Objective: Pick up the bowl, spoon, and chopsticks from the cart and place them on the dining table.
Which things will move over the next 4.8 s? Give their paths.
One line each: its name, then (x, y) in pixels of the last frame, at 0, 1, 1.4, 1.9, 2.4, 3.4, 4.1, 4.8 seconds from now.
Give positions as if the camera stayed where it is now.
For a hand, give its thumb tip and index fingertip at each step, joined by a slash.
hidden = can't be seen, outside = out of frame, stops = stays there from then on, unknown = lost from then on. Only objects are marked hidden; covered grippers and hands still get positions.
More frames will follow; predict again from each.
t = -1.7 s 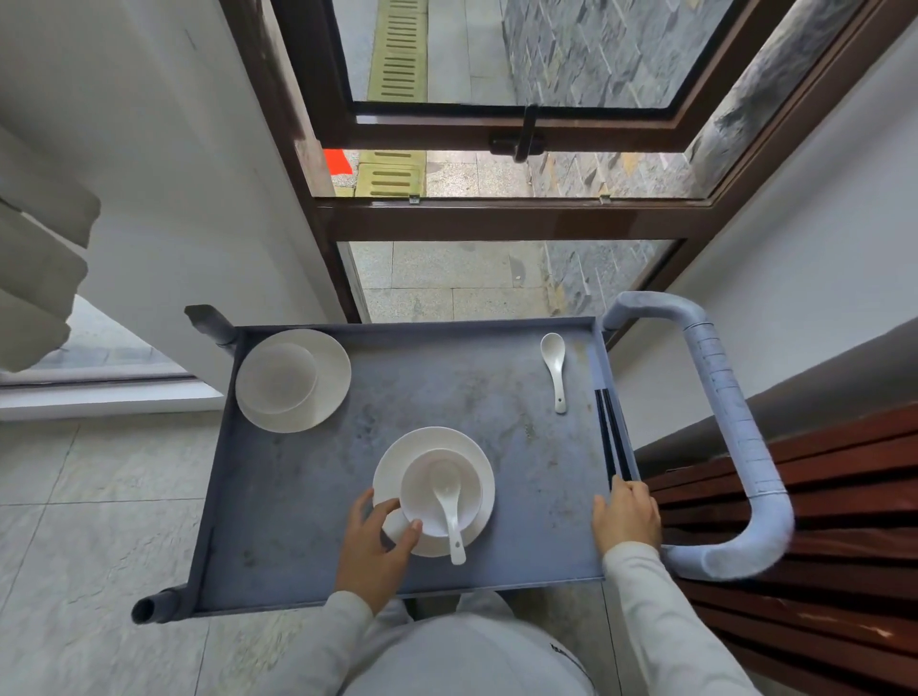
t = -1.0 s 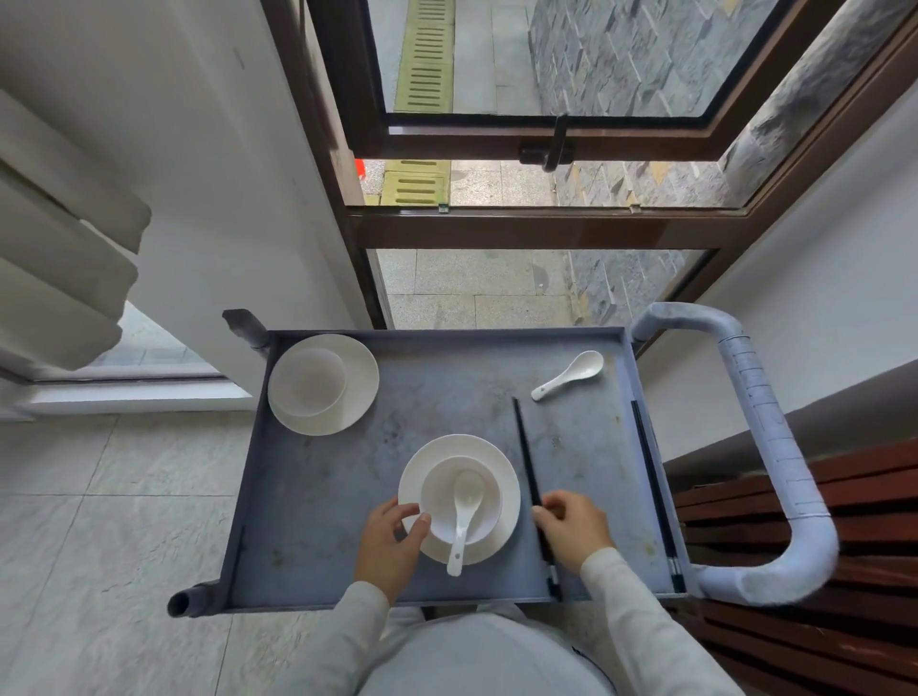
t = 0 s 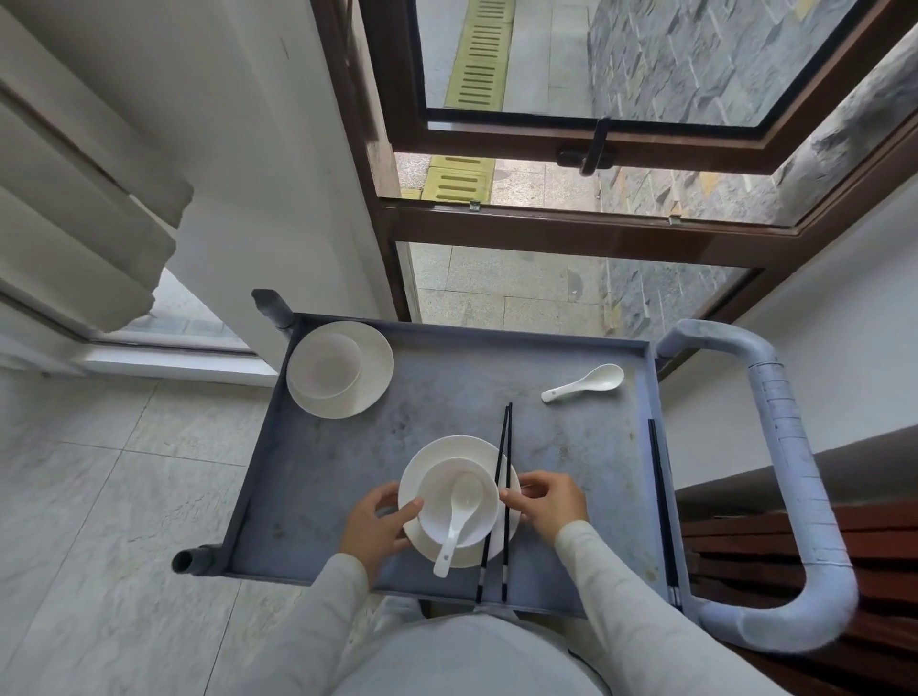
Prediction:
white plate: (459, 501) (169, 638) outside outside outside hidden hidden hidden
small white bowl: (458, 502) (178, 637) outside outside outside hidden hidden hidden
white soup spoon: (459, 519) (153, 682) outside outside outside hidden hidden hidden
pair of black chopsticks: (501, 502) (232, 589) outside outside outside hidden hidden hidden
left hand: (421, 500)/(409, 486) outside/(91, 683) outside outside outside unknown
right hand: (495, 497)/(509, 487) (226, 573)/(213, 553) outside outside outside unknown

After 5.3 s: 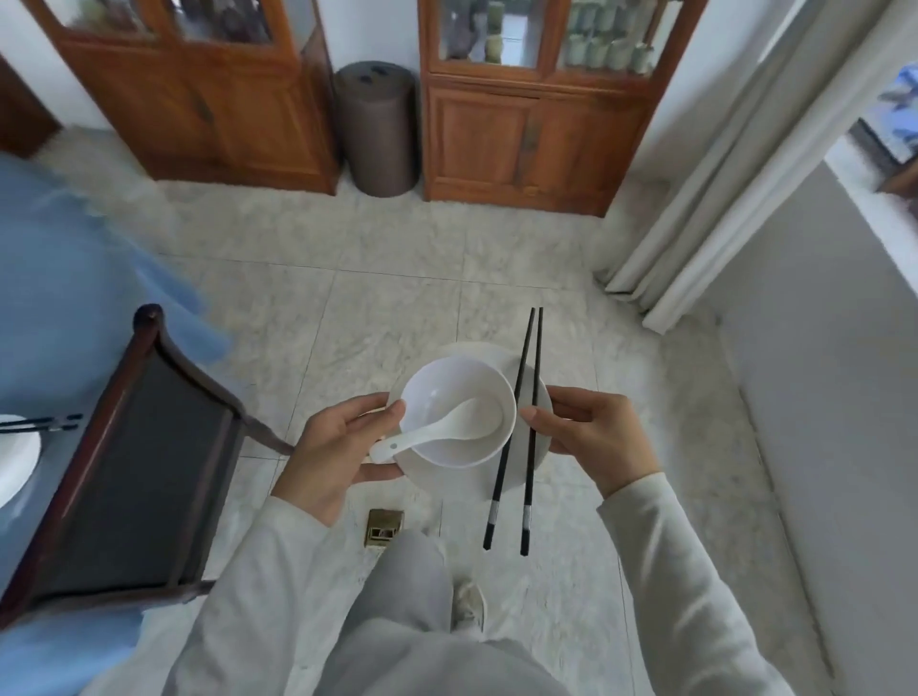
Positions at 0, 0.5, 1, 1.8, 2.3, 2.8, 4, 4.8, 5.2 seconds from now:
white plate: (469, 420) (409, 193) (349, 93) outside outside outside outside outside outside
small white bowl: (456, 412) (399, 182) (338, 80) outside outside outside outside outside outside
white soup spoon: (443, 428) (391, 189) (334, 85) outside outside outside outside outside outside
pair of black chopsticks: (522, 428) (446, 187) (378, 85) outside outside outside outside outside outside
left hand: (401, 400)/(400, 390) (356, 176)/(359, 189) (303, 88)/(306, 96) (156, 7)/(159, 8) outside outside outside outside outside
right hand: (525, 406)/(525, 386) (447, 185)/(448, 179) (375, 82)/(374, 79) outside outside outside outside outside outside

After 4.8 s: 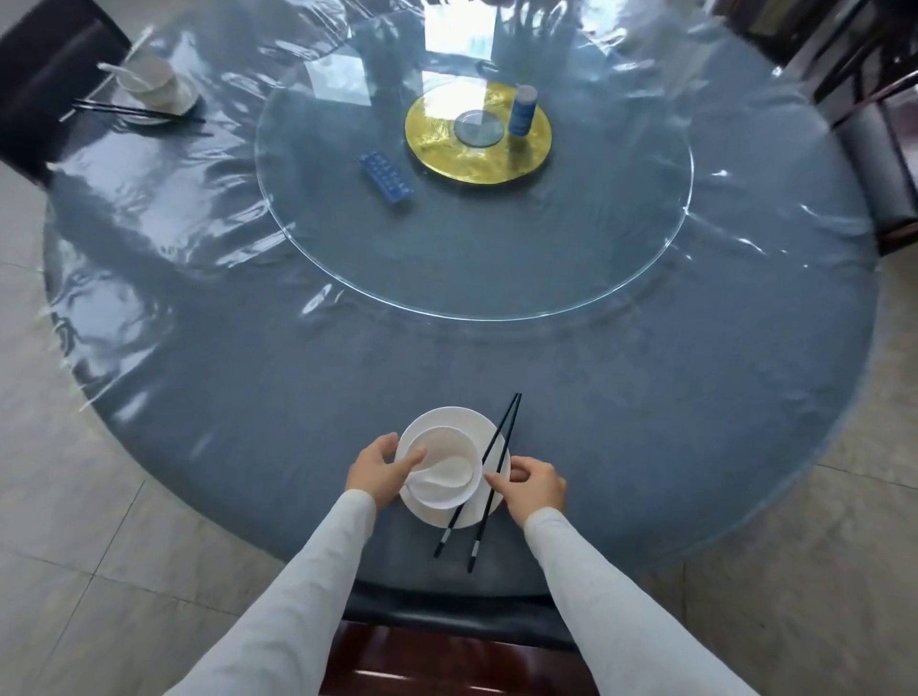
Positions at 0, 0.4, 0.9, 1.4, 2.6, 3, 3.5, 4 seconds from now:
pair of black chopsticks: (486, 481) (504, 470) (504, 470) hidden hidden hidden hidden hidden
left hand: (425, 448)/(406, 438) (433, 450)/(412, 413) (723, 525)/(719, 445) (614, 458)/(582, 389) outside outside outside outside
right hand: (489, 475)/(498, 471) (529, 499)/(551, 488) (776, 583)/(864, 580) (656, 477)/(706, 425) outside outside outside outside

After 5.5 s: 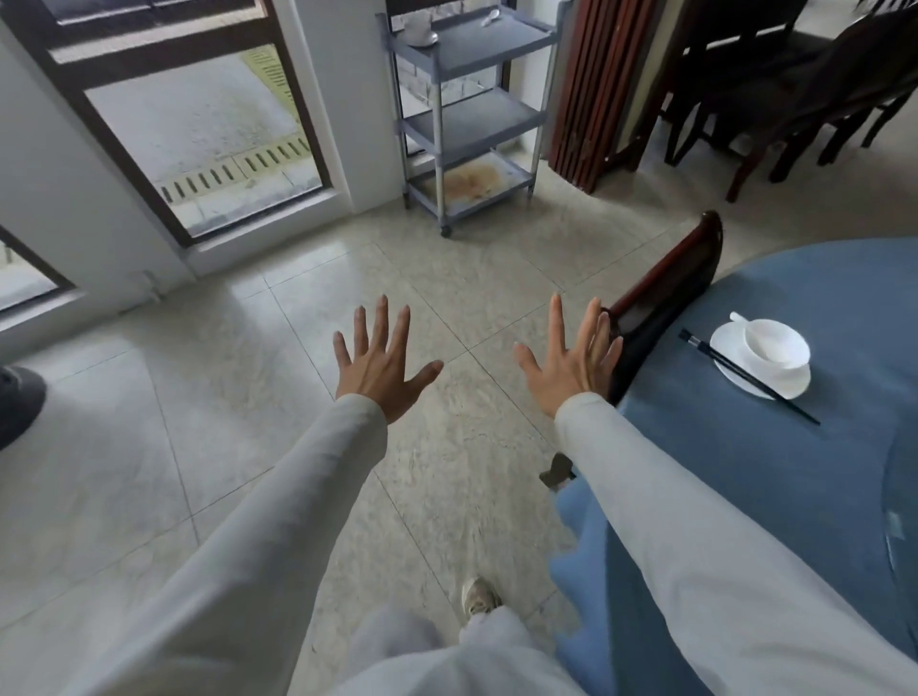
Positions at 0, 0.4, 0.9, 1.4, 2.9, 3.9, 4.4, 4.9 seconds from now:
white plate: (417, 39) (417, 39) (417, 39) (417, 39) (418, 39) (478, 36) stops
small white bowl: (417, 29) (417, 29) (417, 29) (417, 29) (416, 29) (478, 26) stops
left hand: (440, 354)/(404, 300) (425, 218)/(404, 181) (429, 106)/(416, 81) (474, 58)/(459, 36) (421, 14)/(401, 14) (490, 25)/(467, 23) stops
right hand: (521, 337)/(559, 292) (487, 206)/(518, 172) (482, 112)/(510, 82) (514, 56)/(532, 25) (434, 34)/(440, 43) (484, 15)/(492, 25) (493, 14)/(495, 19) (519, 18)/(523, 19)

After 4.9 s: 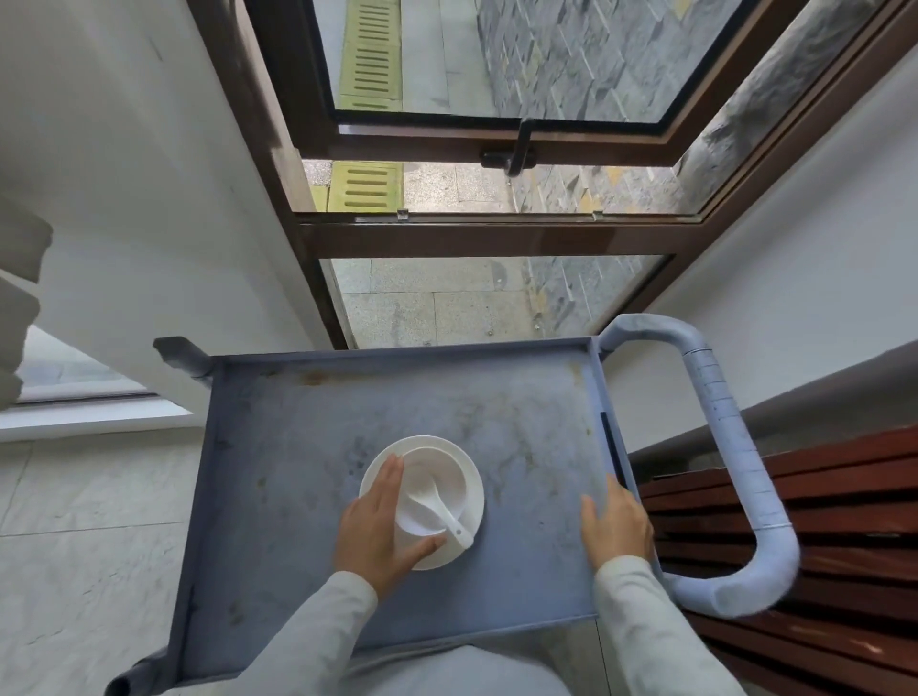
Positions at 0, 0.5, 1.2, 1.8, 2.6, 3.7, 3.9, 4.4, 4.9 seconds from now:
white plate: (423, 502) (423, 502) (423, 502) (422, 508) outside hidden hidden hidden hidden
small white bowl: (423, 492) (423, 492) (423, 492) (427, 498) outside hidden hidden hidden hidden
white soup spoon: (436, 507) (436, 507) (436, 507) (434, 514) outside hidden hidden hidden hidden
pair of black chopsticks: (622, 485) (599, 494) (472, 507) (467, 520) outside hidden hidden hidden hidden
left hand: (444, 538)/(399, 459) (427, 513)/(389, 461) (371, 520)/(344, 499) (380, 511)/(371, 502) outside/(639, 651) unknown
right hand: (577, 500)/(594, 488) (601, 516)/(606, 494) (465, 507)/(473, 507) (470, 505)/(475, 495) outside unknown

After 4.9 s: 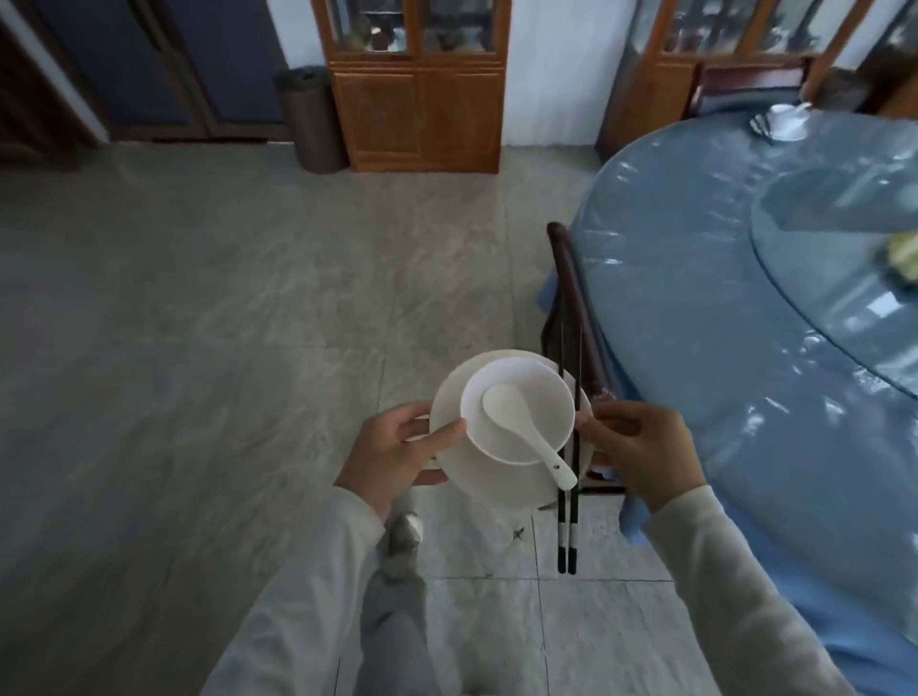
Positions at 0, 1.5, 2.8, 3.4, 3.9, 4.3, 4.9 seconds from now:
white plate: (511, 428) (669, 251) (657, 258) stops
small white bowl: (516, 410) (667, 258) (661, 248) stops
white soup spoon: (526, 429) (657, 259) stops
pair of black chopsticks: (569, 446) (668, 272) (661, 287) (655, 286) stops
left hand: (462, 431)/(453, 415) (664, 232)/(668, 235) (636, 260)/(698, 238) (629, 256)/(693, 241) stops
right hand: (575, 424)/(579, 427) (679, 282)/(681, 285) (659, 284)/(667, 292) (659, 280)/(662, 291) (653, 282)/(652, 282) stops

